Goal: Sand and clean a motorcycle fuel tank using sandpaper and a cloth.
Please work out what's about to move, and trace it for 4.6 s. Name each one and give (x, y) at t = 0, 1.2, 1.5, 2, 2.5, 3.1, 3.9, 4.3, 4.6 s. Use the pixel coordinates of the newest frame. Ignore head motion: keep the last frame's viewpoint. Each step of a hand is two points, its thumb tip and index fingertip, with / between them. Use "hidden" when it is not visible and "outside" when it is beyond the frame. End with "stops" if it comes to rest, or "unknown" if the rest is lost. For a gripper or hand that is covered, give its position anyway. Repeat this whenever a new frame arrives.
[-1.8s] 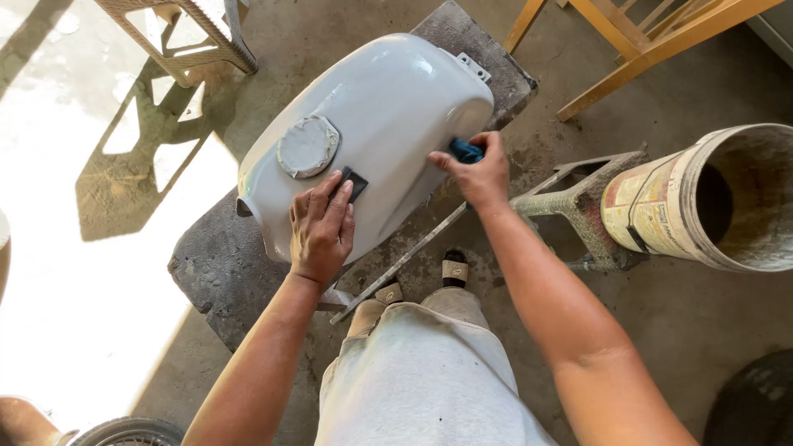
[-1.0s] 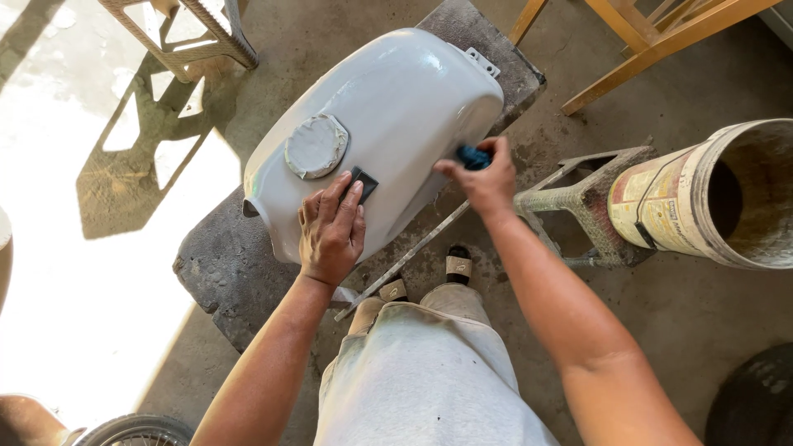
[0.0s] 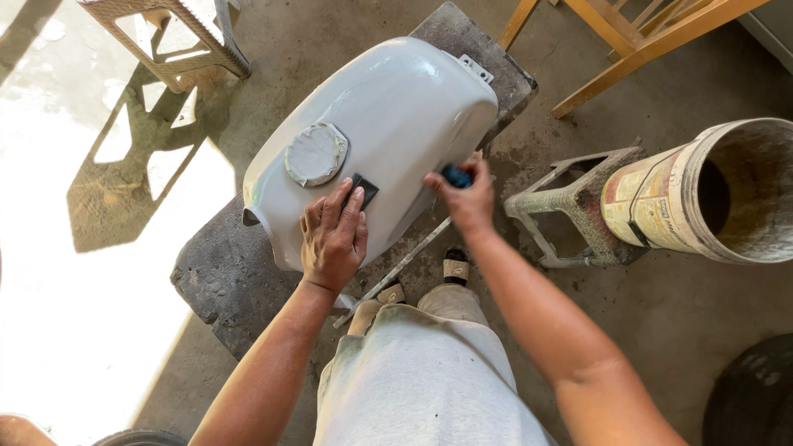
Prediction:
blue cloth: (457, 176) (463, 300) (425, 288) (350, 161) (406, 78) (402, 80) (399, 83) stops
dark sandpaper piece: (362, 190) (460, 270) (492, 252) (452, 220) (440, 154) (448, 149) (450, 143) (451, 138) (418, 185)
left hand: (359, 217)/(359, 190) (479, 313)/(469, 289) (422, 306)/(420, 284) (415, 197)/(438, 164) (432, 100)/(444, 70) stops
right hand: (426, 180)/(459, 172) (469, 272)/(462, 267) (491, 251)/(490, 247) (449, 220)/(459, 217) (431, 168)/(442, 163) (443, 161)/(448, 153) (441, 152)/(446, 144) (441, 155)/(451, 146) (410, 194)/(417, 185)

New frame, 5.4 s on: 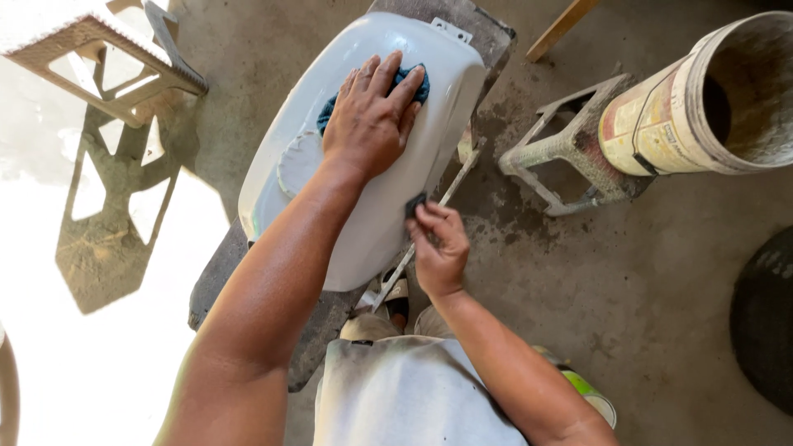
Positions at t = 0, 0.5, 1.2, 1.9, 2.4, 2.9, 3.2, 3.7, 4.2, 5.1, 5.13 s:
light grey motorcycle fuel tank: (362, 150) (362, 154) (360, 150) (359, 159) (360, 153) (356, 155) (356, 156) (359, 153) (356, 157) (351, 167) (351, 172)
dark sandpaper piece: (415, 206) (437, 160) (415, 205) (439, 146) (464, 109) (463, 123) (471, 112) (478, 100) (479, 70) (456, 41) (455, 47)
right hand: (411, 222)/(412, 214) (432, 174)/(439, 163) (414, 222)/(417, 210) (435, 162)/(443, 150) (463, 115)/(469, 102) (461, 128)/(465, 127) (471, 110)/(475, 105) (477, 109)/(481, 103) (479, 72)/(481, 66) (464, 45)/(461, 40) (466, 46)/(462, 40)

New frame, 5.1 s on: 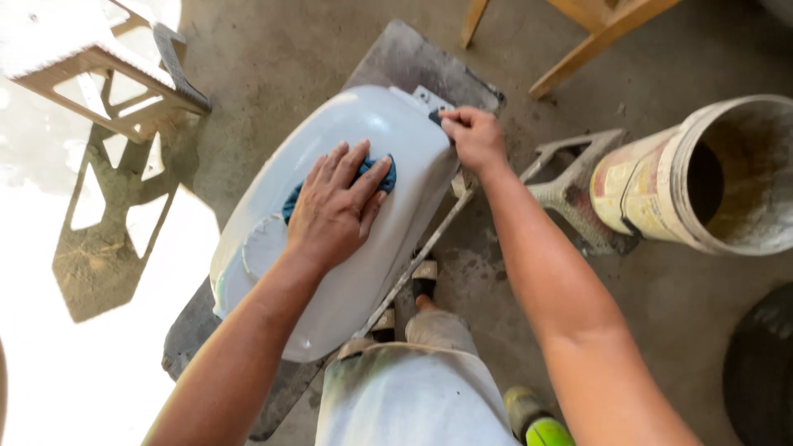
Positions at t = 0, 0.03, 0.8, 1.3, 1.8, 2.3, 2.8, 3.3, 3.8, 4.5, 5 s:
light grey motorcycle fuel tank: (332, 221) (332, 225) (325, 210) (324, 204) (330, 202) (331, 203) (330, 206) (324, 207) (322, 216) stops
blue cloth: (343, 186) (344, 187) (335, 151) (336, 149) (338, 147) (340, 149) (338, 152) (324, 149) (316, 159) stops
dark sandpaper piece: (437, 116) (437, 121) (445, 128) (410, 105) (372, 84) (384, 92) (425, 128) (401, 130) (372, 152) (356, 86) (375, 93)
left hand: (381, 191)/(387, 155) (382, 190)/(387, 154) (385, 138)/(380, 110) (384, 139)/(377, 111) (387, 141)/(381, 113) (387, 139)/(380, 112) (383, 139)/(376, 111) (369, 135)/(357, 109) (354, 142)/(336, 113) (342, 132)/(330, 113) (346, 133)/(334, 115)
right hand: (445, 122)/(442, 115) (447, 122)/(445, 115) (456, 136)/(450, 124) (418, 108)/(413, 100) (378, 86)/(377, 81) (393, 91)/(389, 84) (438, 138)/(429, 123) (413, 139)/(403, 124) (394, 165)/(377, 153) (369, 87)/(364, 81) (385, 96)/(381, 91)

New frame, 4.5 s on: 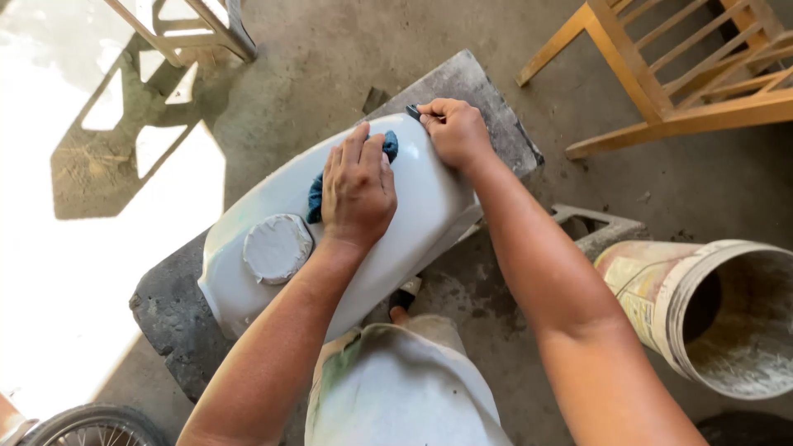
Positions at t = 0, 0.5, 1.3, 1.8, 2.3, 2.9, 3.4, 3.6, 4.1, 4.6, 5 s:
light grey motorcycle fuel tank: (337, 228) (337, 229) (327, 230) (319, 236) (310, 234) (321, 244) (335, 234) (331, 229) (340, 240) stops
blue cloth: (352, 175) (350, 176) (344, 176) (342, 164) (338, 168) (338, 178) (343, 165) (341, 155) (340, 167) stops
dark sandpaper piece: (414, 111) (428, 123) (387, 152) (399, 148) (423, 165) (415, 134) (372, 133) (409, 198) (389, 159) (398, 151) (388, 123)
left hand: (385, 158)/(380, 135) (388, 160)/(384, 138) (374, 152)/(370, 133) (352, 146)/(354, 129) (363, 151)/(364, 137) (363, 153)/(364, 139) (350, 146)/(352, 131) (343, 143)/(342, 130) (349, 145)/(346, 133) stops
right hand: (425, 117)/(423, 110) (436, 131)/(435, 123) (403, 164)/(394, 152) (417, 162)/(409, 150) (436, 182)/(430, 173) (427, 139)/(426, 127) (389, 139)/(378, 129) (434, 212)/(417, 197) (412, 164)/(399, 154) (419, 160)/(409, 149) (404, 133)/(396, 122)

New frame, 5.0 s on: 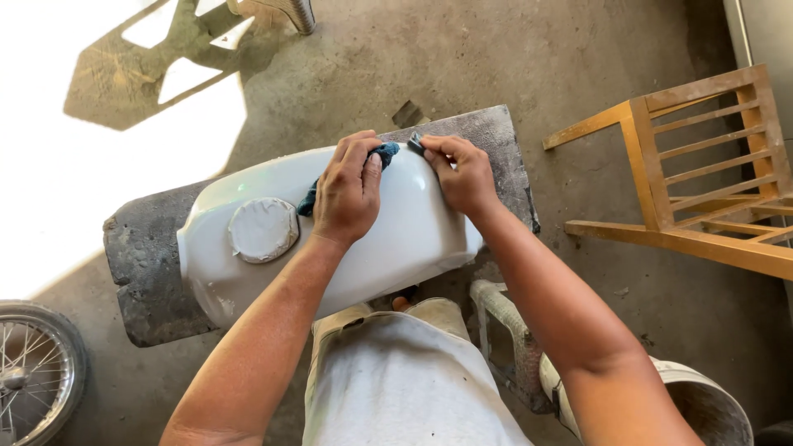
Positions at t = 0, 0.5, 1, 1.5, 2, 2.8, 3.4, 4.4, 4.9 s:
light grey motorcycle fuel tank: (328, 232) (326, 229) (324, 224) (323, 221) (325, 228) (328, 234) (323, 230) (306, 217) (307, 215)
blue cloth: (354, 171) (351, 174) (353, 170) (350, 166) (348, 170) (351, 141) (333, 134) (343, 141) (346, 133)
dark sandpaper piece: (416, 144) (448, 159) (456, 171) (470, 208) (429, 251) (401, 149) (351, 146) (406, 154) (412, 180)
left hand: (374, 155)/(376, 144) (377, 153)/(379, 142) (381, 157)/(382, 145) (381, 149)/(382, 136) (372, 148)/(373, 139) (336, 136)/(348, 129) (314, 122)/(327, 112) (338, 137)/(342, 129) (334, 124)/(345, 122)
right hand: (427, 159)/(423, 145) (455, 166)/(454, 158) (463, 180)/(463, 170) (474, 219)/(477, 207) (442, 252)/(438, 237) (409, 164)/(411, 155) (355, 154)/(359, 152) (413, 169)/(411, 164) (419, 196)/(420, 191)

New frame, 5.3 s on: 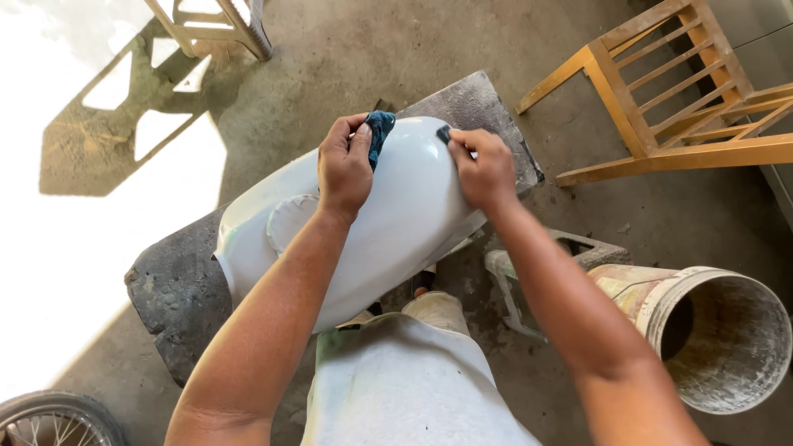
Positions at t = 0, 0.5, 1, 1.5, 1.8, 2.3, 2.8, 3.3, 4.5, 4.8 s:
blue cloth: (378, 131) (379, 131) (385, 133) (378, 158) (380, 120) (407, 109) (473, 175) (344, 279) (242, 175) (241, 191)
dark sandpaper piece: (444, 134) (404, 120) (443, 137) (477, 183) (515, 217) (551, 210) (553, 205) (450, 240) (435, 271) (431, 277)
left hand: (365, 125)/(373, 121) (367, 128)/(375, 120) (373, 129)/(376, 120) (419, 156)/(417, 128) (452, 120)/(444, 113) (461, 132)/(459, 120) (493, 220)/(501, 207) (371, 302)/(375, 276) (261, 172)/(255, 179) (266, 166)/(269, 179)
right hand: (450, 151)/(451, 144) (419, 125)/(416, 119) (453, 150)/(453, 140) (482, 196)/(486, 182) (526, 213)/(517, 206) (562, 205)/(552, 199) (565, 200)/(553, 195) (466, 229)/(455, 221) (441, 268)/(441, 263) (455, 259)/(439, 257)

